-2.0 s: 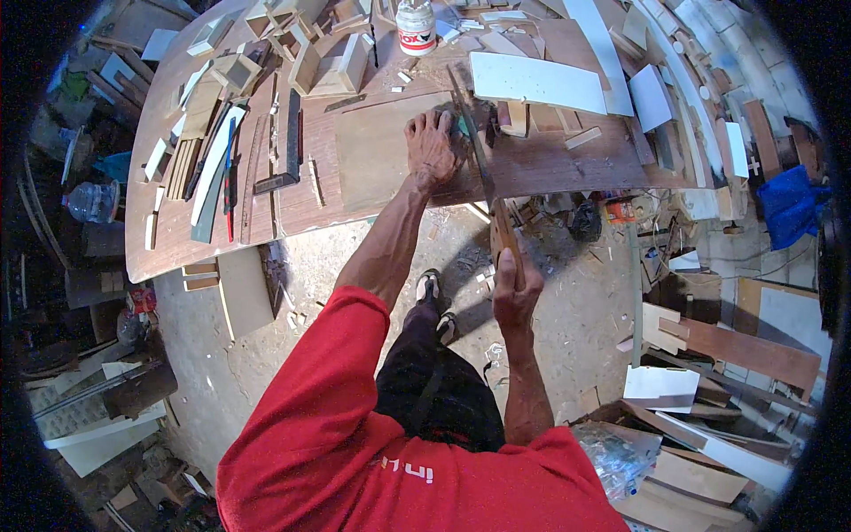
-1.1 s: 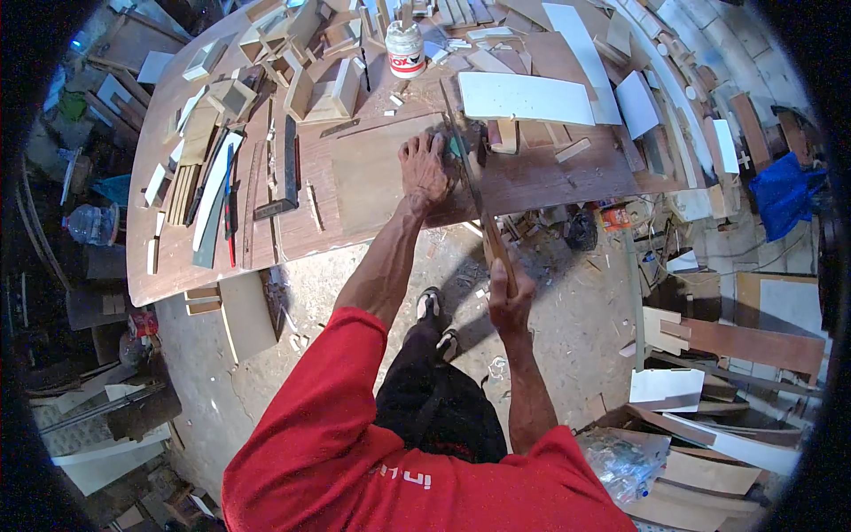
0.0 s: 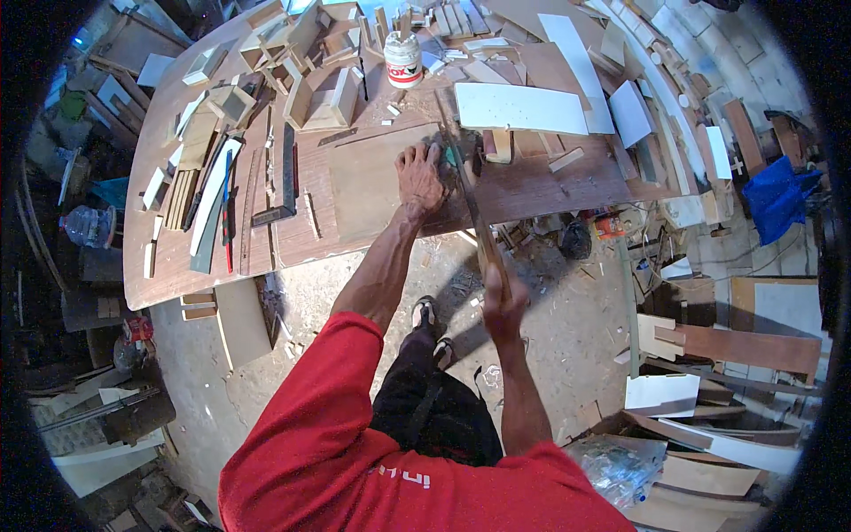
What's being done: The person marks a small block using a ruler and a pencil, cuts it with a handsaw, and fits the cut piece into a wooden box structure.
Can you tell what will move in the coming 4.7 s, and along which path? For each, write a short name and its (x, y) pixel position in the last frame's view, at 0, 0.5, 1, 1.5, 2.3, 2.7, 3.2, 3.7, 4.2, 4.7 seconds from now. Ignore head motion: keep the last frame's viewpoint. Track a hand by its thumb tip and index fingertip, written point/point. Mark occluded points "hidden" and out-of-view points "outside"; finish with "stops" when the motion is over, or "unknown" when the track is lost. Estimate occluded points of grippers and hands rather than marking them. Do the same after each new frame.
handsaw with wooden handle: (477, 219) (479, 226) (476, 255) (477, 253) (486, 237) (480, 237) (481, 218) (484, 272) (487, 228) (480, 242)
right hand: (496, 278)/(489, 284) (497, 286)/(492, 291) (497, 317)/(495, 301) (498, 311)/(498, 294) (507, 304)/(501, 299) (507, 303)/(500, 307) (498, 283)/(500, 265) (506, 329)/(502, 316) (509, 295)/(511, 273) (506, 306)/(501, 291)

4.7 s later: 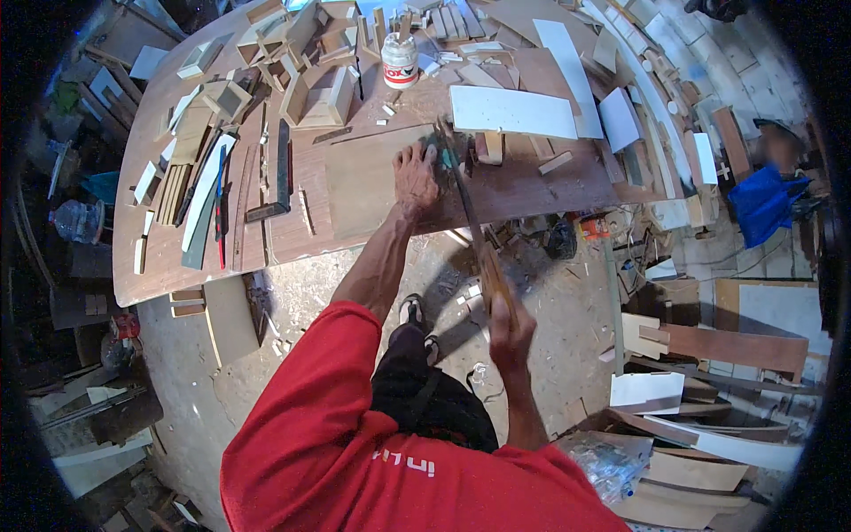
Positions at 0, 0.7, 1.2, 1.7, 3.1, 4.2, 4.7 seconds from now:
handsaw with wooden handle: (480, 242) (485, 227) (480, 256) (474, 237) (474, 228) (481, 223) (489, 274)
right hand: (504, 304)/(498, 290) (505, 293)/(500, 278) (495, 309)/(497, 290) (491, 300)/(485, 299) (496, 292)/(490, 287) (506, 289)/(505, 275) (511, 329)/(509, 308)

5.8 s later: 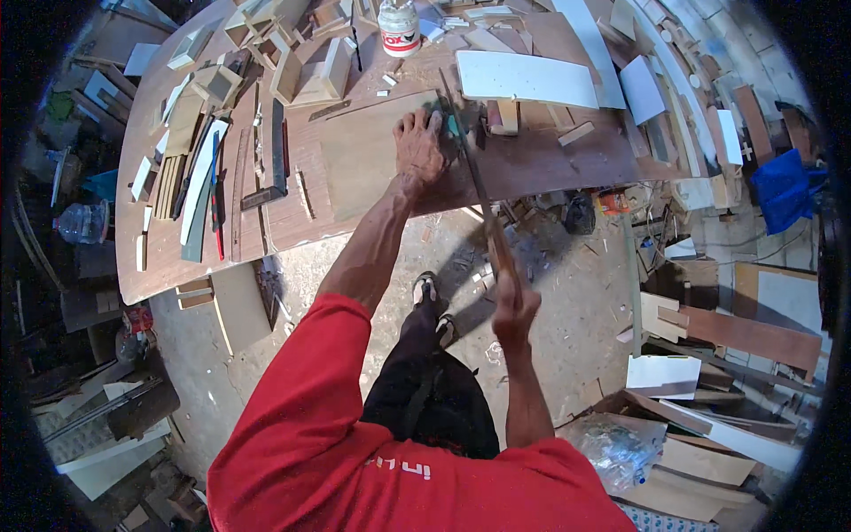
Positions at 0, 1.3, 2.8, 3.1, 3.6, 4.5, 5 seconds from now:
handsaw with wooden handle: (485, 202) (536, 255) (557, 235) (551, 240) (551, 241) (517, 240) (515, 244)
left hand: (435, 142)/(437, 114) (438, 132)/(430, 107) (415, 145)/(409, 112) (415, 144)/(415, 111) (418, 151)/(426, 117) (434, 147)/(435, 121) (433, 153)/(436, 121)
right hand: (507, 277)/(500, 278) (580, 376)/(552, 376) (586, 337)/(568, 338) (585, 338)/(566, 340) (588, 336)/(565, 340) (568, 337)/(544, 336) (558, 337)/(538, 341)

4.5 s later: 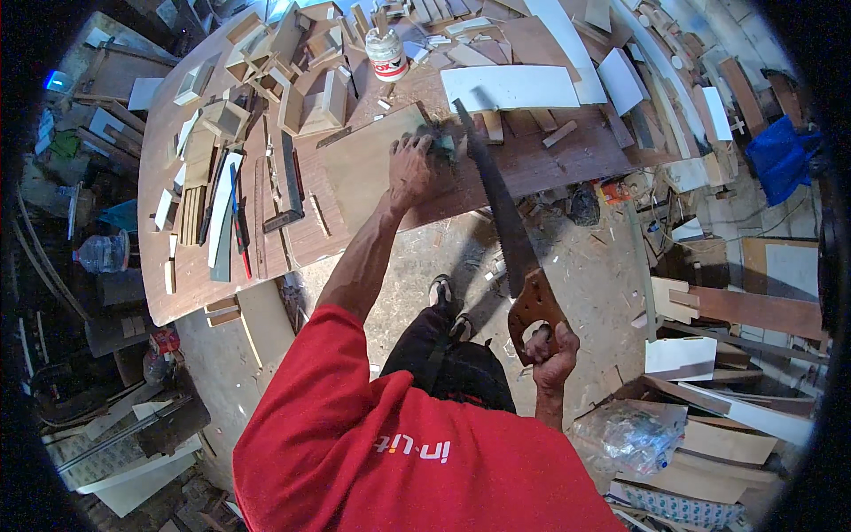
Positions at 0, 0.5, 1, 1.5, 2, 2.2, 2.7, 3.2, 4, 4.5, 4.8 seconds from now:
handsaw with wooden handle: (513, 239) (511, 244) (499, 245) (500, 246) (494, 251) (490, 253) (483, 239) (484, 235) (493, 224) (484, 239) (488, 253)
left hand: (434, 161)/(433, 137) (434, 166)/(434, 137) (430, 159)/(431, 140) (432, 163)/(428, 136) (434, 147)/(431, 139) stops
right hand: (566, 325)/(543, 324) (555, 325)/(538, 329) (540, 326)/(532, 303) (534, 323)/(531, 300) (524, 329)/(526, 303) (517, 334)/(521, 307) (507, 315)/(512, 288) (508, 302)/(510, 279) (517, 297)/(517, 273) (510, 312)/(513, 286) (509, 325)/(512, 297)

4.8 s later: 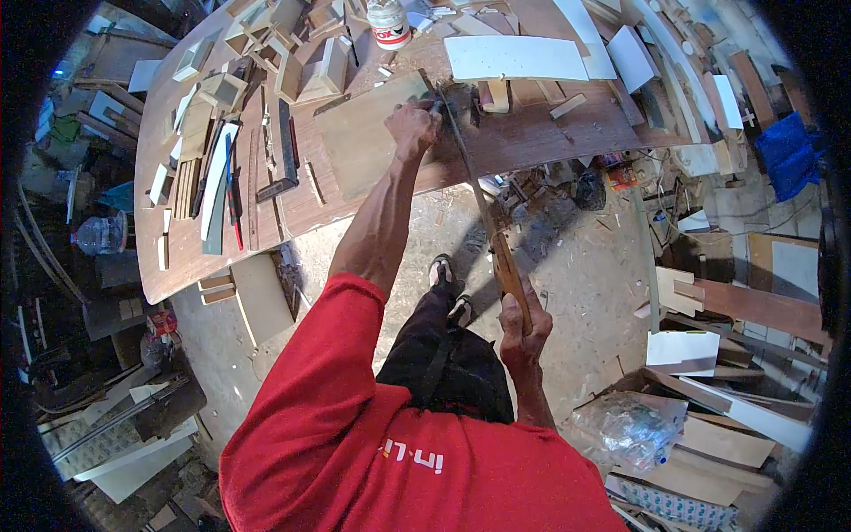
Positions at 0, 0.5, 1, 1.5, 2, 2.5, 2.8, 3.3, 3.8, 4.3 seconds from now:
handsaw with wooden handle: (489, 219) (485, 208) (481, 185) (485, 206) (491, 187) (486, 190) (488, 201) (474, 179) stops
right hand: (512, 299)/(516, 269) (508, 276)/(510, 255) (511, 259)/(510, 236) (510, 273)/(511, 249) (514, 257)/(518, 233) (515, 265)/(519, 241) (516, 274)/(518, 251) (502, 257)/(508, 235) (504, 256)/(509, 229) (503, 248)/(508, 223)

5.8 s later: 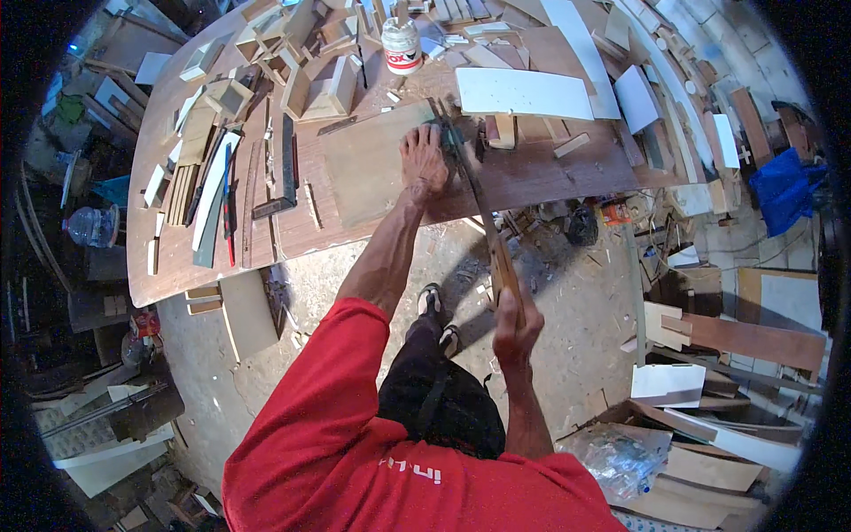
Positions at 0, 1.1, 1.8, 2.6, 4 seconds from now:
handsaw with wooden handle: (485, 215) (495, 245) (535, 176) (557, 113) (549, 77)
small green block: (448, 137) (451, 140) (444, 127) (432, 93) (428, 96)
wide white rectangular panel: (524, 93) (524, 93) (524, 93) (524, 93) (534, 64)
small pale wooden block: (503, 130) (503, 130) (503, 130) (503, 130) (485, 78)
left hand: (439, 157)/(437, 128) (439, 159)/(434, 130) (437, 141)/(430, 116) (448, 108)/(440, 85) (514, 143)/(507, 112)
right hand: (508, 298)/(512, 276) (520, 326)/(520, 300) (559, 257)/(558, 238) (567, 156)/(569, 150) (558, 130)/(565, 106)

